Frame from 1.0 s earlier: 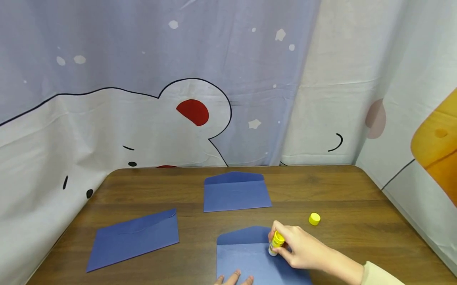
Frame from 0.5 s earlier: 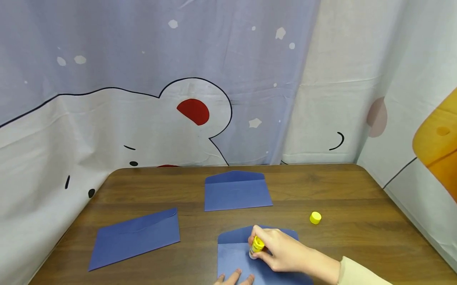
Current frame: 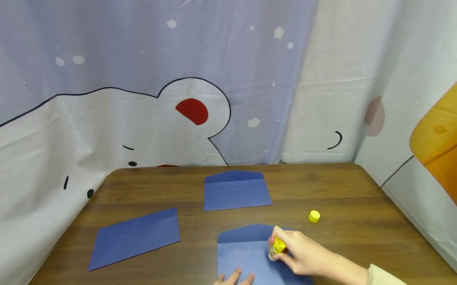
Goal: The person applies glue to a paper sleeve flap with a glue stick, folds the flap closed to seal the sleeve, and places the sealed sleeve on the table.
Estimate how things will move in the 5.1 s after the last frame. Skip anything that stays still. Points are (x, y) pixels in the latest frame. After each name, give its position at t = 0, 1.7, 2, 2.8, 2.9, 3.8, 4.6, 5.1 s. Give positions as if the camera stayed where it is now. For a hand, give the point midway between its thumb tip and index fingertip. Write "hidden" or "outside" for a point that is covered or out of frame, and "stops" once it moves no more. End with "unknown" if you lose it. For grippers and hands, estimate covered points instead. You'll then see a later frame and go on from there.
yellow glue stick: (277, 249) (295, 242) (307, 242) (287, 239) (284, 240) (288, 244) (298, 236) (297, 236)
right hand: (269, 249) (289, 241) (299, 240) (281, 239) (278, 239) (287, 244) (301, 234) (296, 231)

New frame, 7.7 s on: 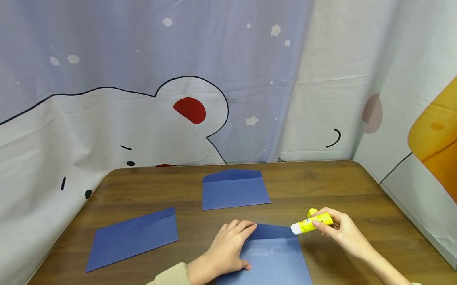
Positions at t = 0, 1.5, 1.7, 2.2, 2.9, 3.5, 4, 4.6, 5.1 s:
yellow glue stick: (312, 224) (279, 198) (272, 202) (257, 217) (255, 229) (260, 229) (266, 231) (273, 229) (274, 226)
left hand: (254, 244) (260, 259) (263, 265) (262, 272) (263, 269) (256, 268) (256, 268) (245, 267) (246, 261)
right hand: (310, 219) (282, 201) (274, 205) (259, 219) (254, 231) (260, 230) (266, 231) (273, 231) (276, 227)

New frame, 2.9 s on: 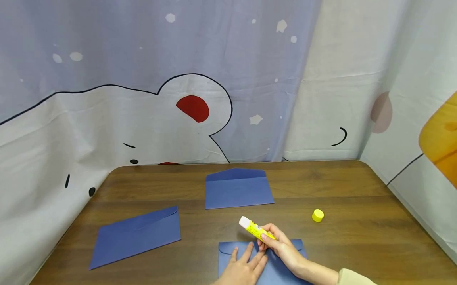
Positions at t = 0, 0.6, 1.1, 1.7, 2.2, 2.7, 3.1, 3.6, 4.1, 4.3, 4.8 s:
yellow glue stick: (258, 230) (263, 230) (269, 232) (276, 231) (277, 227) stops
left hand: (266, 271) (259, 269) (259, 269) (248, 268) (249, 263) (240, 266) (244, 256) (273, 265) (273, 268) (266, 263) (232, 260)
right hand: (257, 232) (263, 231) (269, 232) (276, 233) (280, 228) stops

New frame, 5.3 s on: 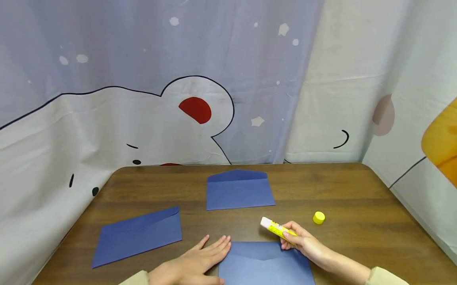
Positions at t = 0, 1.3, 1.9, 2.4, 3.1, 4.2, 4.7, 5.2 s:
yellow glue stick: (278, 229) (278, 229) (279, 229) (278, 229) (279, 229) (282, 224) (291, 213) (291, 212)
left hand: (229, 259) (220, 260) (236, 248) (253, 261) (264, 270) (283, 265) (299, 264) (298, 265)
right hand: (279, 231) (279, 230) (279, 231) (279, 230) (279, 230) (283, 224) (293, 215) (293, 215)

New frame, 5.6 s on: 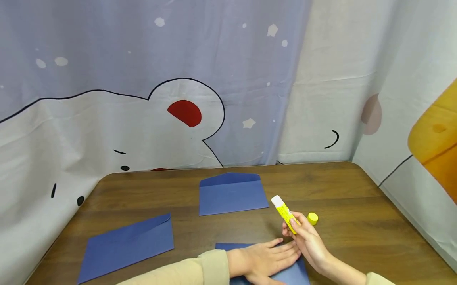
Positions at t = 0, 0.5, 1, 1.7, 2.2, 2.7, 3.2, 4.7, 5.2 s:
yellow glue stick: (285, 214) (282, 212) (281, 215) (278, 226) (274, 228) stops
left hand: (292, 267) (265, 271) (264, 269) (236, 265) (231, 267) (246, 265) (248, 267) (237, 268) (235, 259)
right hand: (287, 216) (284, 215) (282, 217) (279, 228) (274, 230) stops

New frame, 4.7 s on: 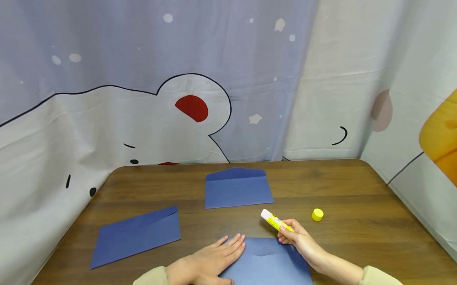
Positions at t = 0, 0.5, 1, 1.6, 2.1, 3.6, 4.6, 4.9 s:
yellow glue stick: (277, 222) (277, 223) (277, 221) (280, 217) (286, 210) (293, 217) (292, 218) (290, 221)
blue paper envelope: (264, 264) (263, 263) (262, 262) (262, 262) (253, 255) (139, 232) stops
left hand: (241, 260) (239, 251) (236, 247) (257, 241) (249, 241) (146, 217) (158, 205) (186, 185)
right hand: (277, 224) (277, 224) (277, 223) (279, 219) (288, 214) (296, 221) (294, 221) (292, 223)

